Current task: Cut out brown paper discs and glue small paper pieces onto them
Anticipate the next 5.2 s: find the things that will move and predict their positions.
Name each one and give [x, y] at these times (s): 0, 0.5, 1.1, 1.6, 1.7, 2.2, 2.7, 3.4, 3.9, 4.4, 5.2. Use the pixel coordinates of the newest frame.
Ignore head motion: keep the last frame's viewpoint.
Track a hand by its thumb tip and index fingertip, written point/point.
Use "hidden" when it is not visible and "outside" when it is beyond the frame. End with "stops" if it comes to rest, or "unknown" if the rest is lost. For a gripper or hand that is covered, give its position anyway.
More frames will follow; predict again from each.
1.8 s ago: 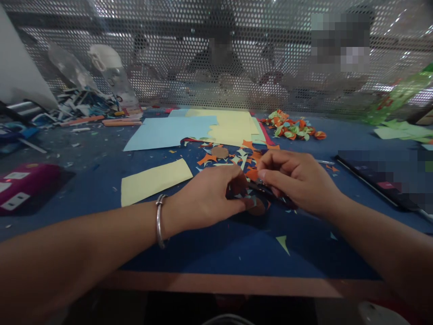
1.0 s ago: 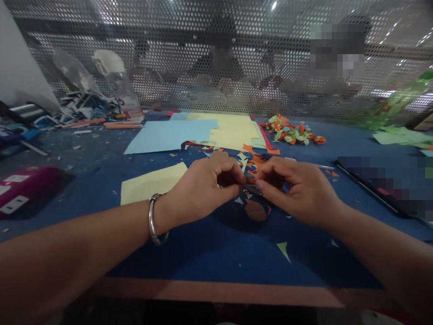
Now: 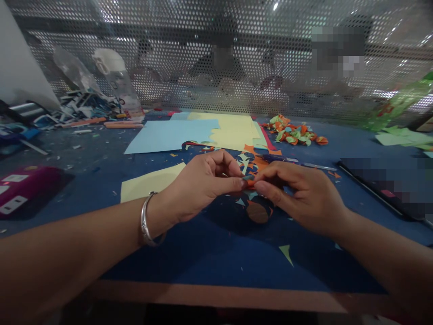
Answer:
small blue and orange paper discs: [249, 182] [250, 185] [251, 180] [252, 178] [252, 176] [251, 175] [253, 174] [245, 174] [232, 162] [247, 180] [240, 163]
left hand: [250, 185]/[237, 175] [255, 180]/[240, 173] [249, 176]/[236, 169] [249, 174]/[236, 169] [249, 174]/[236, 168] [249, 173]/[233, 170] [251, 174]/[232, 168] [250, 176]/[230, 169] [235, 167]/[220, 158] [246, 187]/[240, 175] [227, 172]/[238, 167]
right hand: [256, 186]/[256, 191] [251, 185]/[256, 185] [253, 178]/[260, 185] [252, 177]/[263, 183] [252, 176]/[262, 183] [249, 174]/[261, 183] [252, 171]/[261, 182] [250, 172]/[257, 181] [284, 161]/[292, 168] [259, 178]/[260, 187] [291, 164]/[300, 172]

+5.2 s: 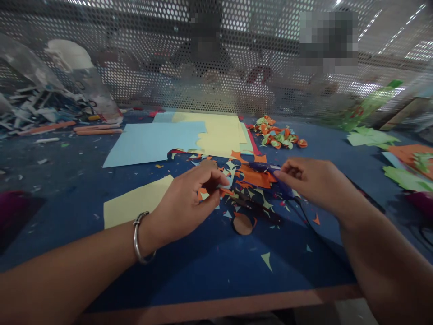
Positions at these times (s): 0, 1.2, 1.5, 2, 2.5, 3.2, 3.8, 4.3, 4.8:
small blue and orange paper discs: [226, 183] [218, 173] [219, 175] [222, 176] stops
blue hot glue gun: [276, 173] [278, 163] [281, 167] [280, 176] [281, 177] stops
left hand: [214, 192]/[224, 189] [212, 179]/[215, 175] [212, 180]/[218, 177] [213, 182]/[221, 180] [211, 184]/[221, 181] [213, 185]/[219, 179] [216, 183]/[215, 171] [221, 181]/[211, 173] [221, 181]/[216, 174]
right hand: [274, 176]/[281, 181] [269, 177]/[286, 196] [268, 185]/[283, 206] [262, 194]/[277, 209] unknown

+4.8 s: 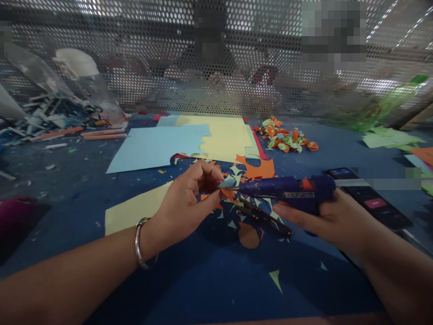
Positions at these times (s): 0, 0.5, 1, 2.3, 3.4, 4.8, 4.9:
small blue and orange paper discs: [228, 185] [228, 185] [228, 185] [228, 184] [228, 185] [228, 192] [227, 195]
blue hot glue gun: [296, 190] [296, 189] [296, 191] [297, 192] [297, 195] [297, 171] [292, 168]
left hand: [224, 191]/[219, 183] [227, 190]/[218, 183] [225, 191]/[219, 184] [226, 190]/[225, 186] [225, 192]/[226, 189] [228, 194]/[223, 191] [230, 199]/[225, 196]
right hand: [274, 206]/[279, 216] [274, 205]/[294, 222] [275, 205]/[273, 212] [275, 205]/[277, 214] [276, 208]/[277, 216] [279, 190]/[304, 208] [280, 183]/[304, 202]

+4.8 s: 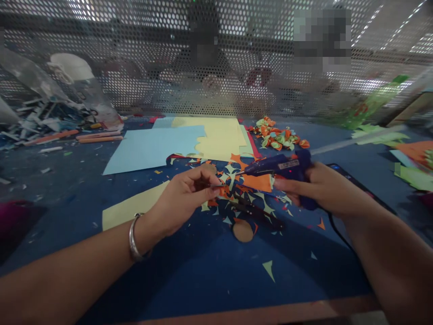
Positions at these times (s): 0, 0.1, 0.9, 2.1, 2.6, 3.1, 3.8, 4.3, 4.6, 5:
small blue and orange paper discs: [222, 189] [221, 192] [215, 197] [230, 211] [229, 206] [230, 210] [232, 212] stops
blue hot glue gun: [286, 166] [282, 164] [274, 170] [268, 178] stops
left hand: [222, 190]/[217, 188] [224, 195]/[220, 192] [213, 194]/[217, 198] [233, 222]/[226, 198] [232, 214]/[227, 209] [235, 202]/[228, 209] [237, 215]/[226, 205] [239, 219]/[224, 207] [239, 225]/[229, 211] [235, 225]/[227, 210]
right hand: [270, 185]/[294, 201] [271, 179]/[294, 196] [264, 173]/[280, 187] [232, 209]/[234, 215] [233, 209]/[233, 212] [235, 207]/[235, 212] [231, 219]/[229, 209] [235, 216]/[228, 210] [239, 214]/[230, 211] [238, 212]/[232, 209]

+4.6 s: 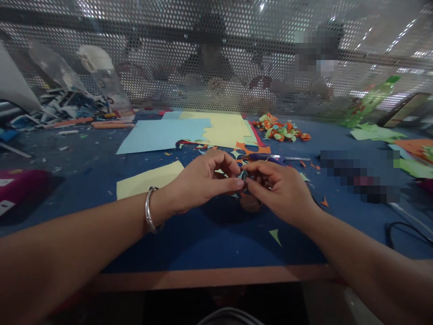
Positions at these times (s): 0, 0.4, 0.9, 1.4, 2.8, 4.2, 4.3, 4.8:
small blue and orange paper discs: [243, 177] [243, 177] [241, 178] [242, 179] [238, 181] [231, 183] [232, 184] [233, 185]
left hand: [247, 184]/[237, 176] [243, 185]/[235, 175] [242, 184]/[238, 176] [242, 186]/[239, 176] [231, 182]/[233, 180] stops
right hand: [246, 181]/[237, 179] [246, 180]/[239, 178] [246, 181]/[239, 179] [247, 181]/[239, 179] [244, 182]/[237, 182] [241, 187]/[238, 191] stops

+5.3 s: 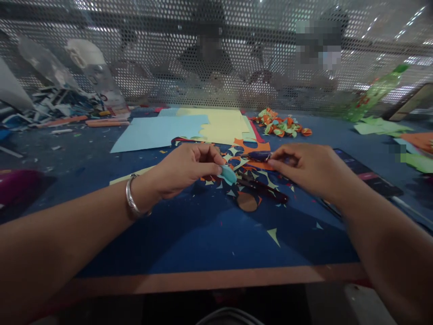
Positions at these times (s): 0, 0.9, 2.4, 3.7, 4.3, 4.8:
small blue and orange paper discs: [229, 175] [223, 166] [224, 185] stops
blue hot glue gun: [267, 157] [279, 159] [265, 162] stops
left hand: [224, 172]/[222, 168] [220, 165]/[219, 160] [226, 180]/[223, 181] stops
right hand: [269, 165]/[271, 166] [283, 169]/[285, 163] [272, 179]/[289, 166] [271, 180]/[284, 169] [273, 180]/[288, 171] [274, 180]/[292, 172]

